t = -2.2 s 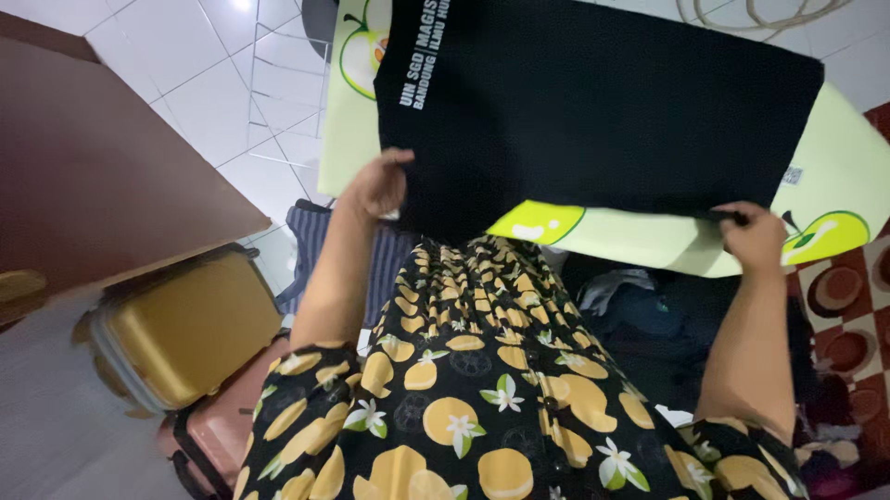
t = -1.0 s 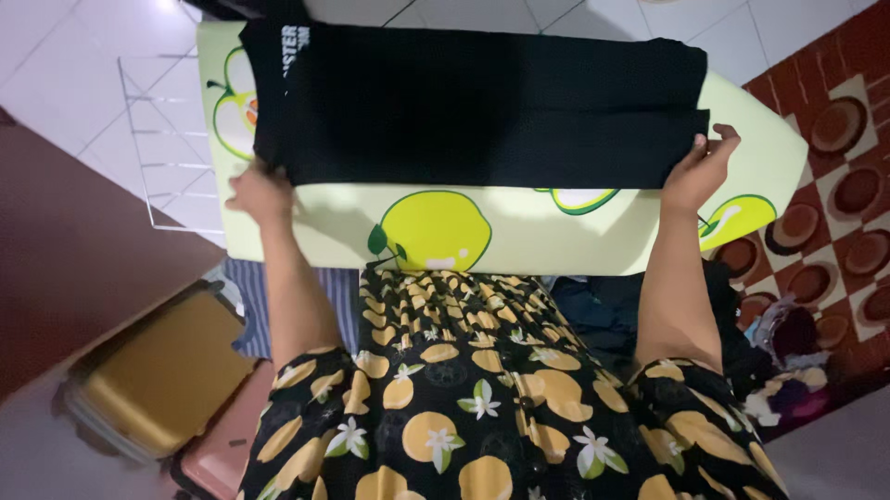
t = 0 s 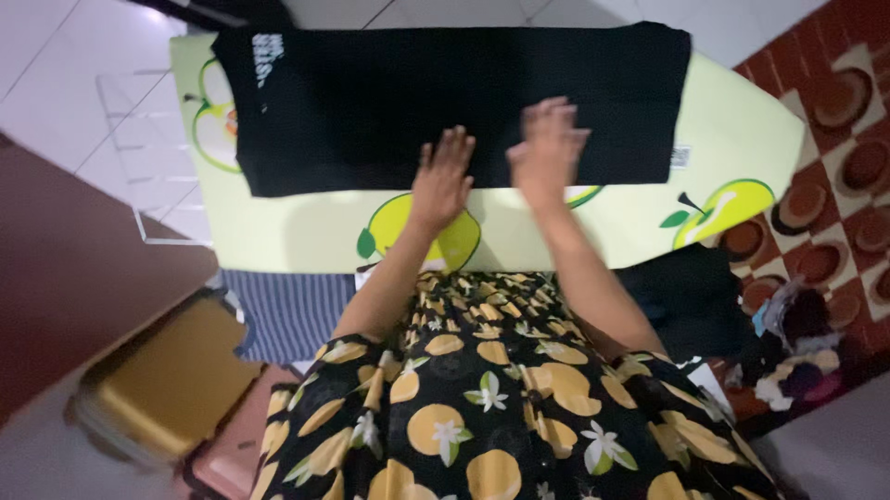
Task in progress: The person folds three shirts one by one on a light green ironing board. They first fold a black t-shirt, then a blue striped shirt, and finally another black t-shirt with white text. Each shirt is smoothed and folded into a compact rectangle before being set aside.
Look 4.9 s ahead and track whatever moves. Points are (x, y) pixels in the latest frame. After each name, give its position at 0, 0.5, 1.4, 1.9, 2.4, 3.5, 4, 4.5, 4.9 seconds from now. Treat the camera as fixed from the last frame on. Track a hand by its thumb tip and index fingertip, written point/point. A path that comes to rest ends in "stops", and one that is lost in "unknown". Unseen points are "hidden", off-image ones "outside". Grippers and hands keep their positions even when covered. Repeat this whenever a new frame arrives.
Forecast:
black t-shirt with white text: (459, 108) (487, 101) (506, 114) (515, 116) (510, 123) (518, 120) (521, 120) (521, 137) (512, 151)
left hand: (467, 177)/(467, 134) (364, 178)/(326, 135) (321, 196)/(325, 170) (330, 226)/(328, 210) (349, 128)/(332, 121) (402, 171)/(400, 136) (346, 123)/(317, 93) (305, 78)/(290, 72) (347, 25)/(327, 20)
right hand: (521, 150)/(543, 108) (505, 191)/(515, 140) (697, 196)/(691, 170) (672, 199)/(677, 166) (429, 146)/(436, 155) (410, 187)/(404, 149) (453, 171)/(461, 129) (589, 101)/(609, 59) (605, 45)/(622, 31)

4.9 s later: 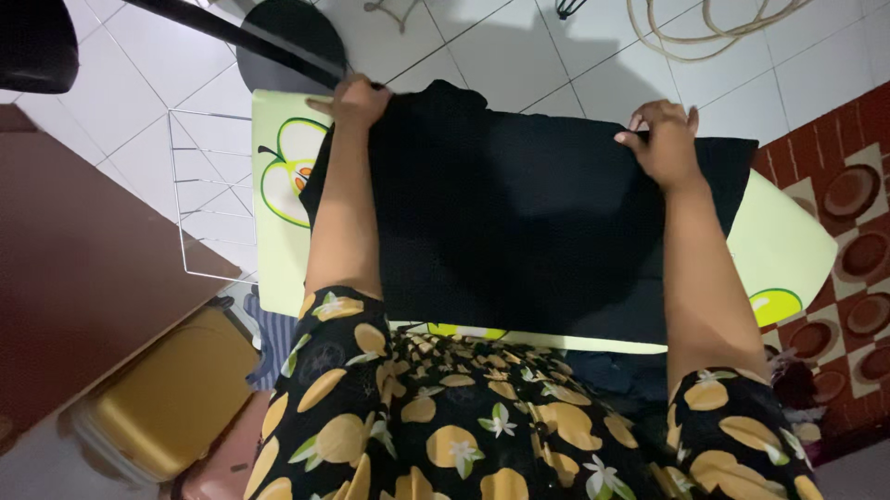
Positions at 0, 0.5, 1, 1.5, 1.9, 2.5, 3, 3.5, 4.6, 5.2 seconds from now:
black t-shirt with white text: (526, 219) (514, 217) (512, 213) (513, 228) (537, 229) (537, 235) (527, 236) (522, 224) (511, 215) (512, 203)
left hand: (387, 91)/(368, 83) (362, 66)/(350, 46) (354, 207)/(344, 196) (473, 199)/(488, 175) (496, 206)/(506, 194) (563, 222)/(580, 190) (567, 241)/(589, 192) (394, 134)/(365, 107) (347, 116)/(335, 116) (413, 185)/(426, 186)
right hand: (619, 139)/(634, 130) (631, 148)/(659, 143) (619, 212)/(620, 193) (640, 215)/(639, 200) (752, 216)/(750, 215) (675, 222)/(693, 206) (692, 209)/(733, 193) (601, 180)/(625, 151) (485, 235)/(443, 223) (477, 162)/(492, 176)

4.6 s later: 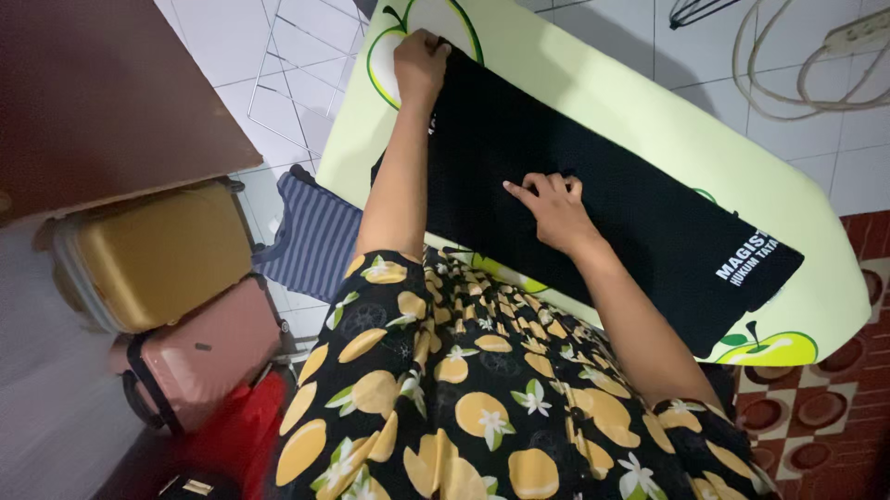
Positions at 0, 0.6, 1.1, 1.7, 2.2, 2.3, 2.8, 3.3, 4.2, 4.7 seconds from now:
black t-shirt with white text: (577, 201) (579, 190) (584, 193) (579, 199) (581, 216) (577, 212) (580, 211) (535, 147) (520, 152) (544, 166)
left hand: (447, 42)/(435, 37) (490, 137)/(499, 143) (450, 128)/(443, 112) (527, 162)/(508, 116) (581, 224)/(600, 180) (603, 251)/(635, 217) (604, 213)/(614, 198) (457, 114)/(486, 109) (534, 139)/(543, 97) (449, 167)/(436, 155)
right hand: (544, 212)/(507, 186) (560, 137)/(568, 156) (547, 183)/(573, 151) (531, 185)/(540, 150) (761, 284)/(789, 288) (761, 292)/(772, 297) (741, 271)/(757, 262) (492, 130)/(508, 115) (552, 149)/(572, 114) (571, 246)/(589, 231)

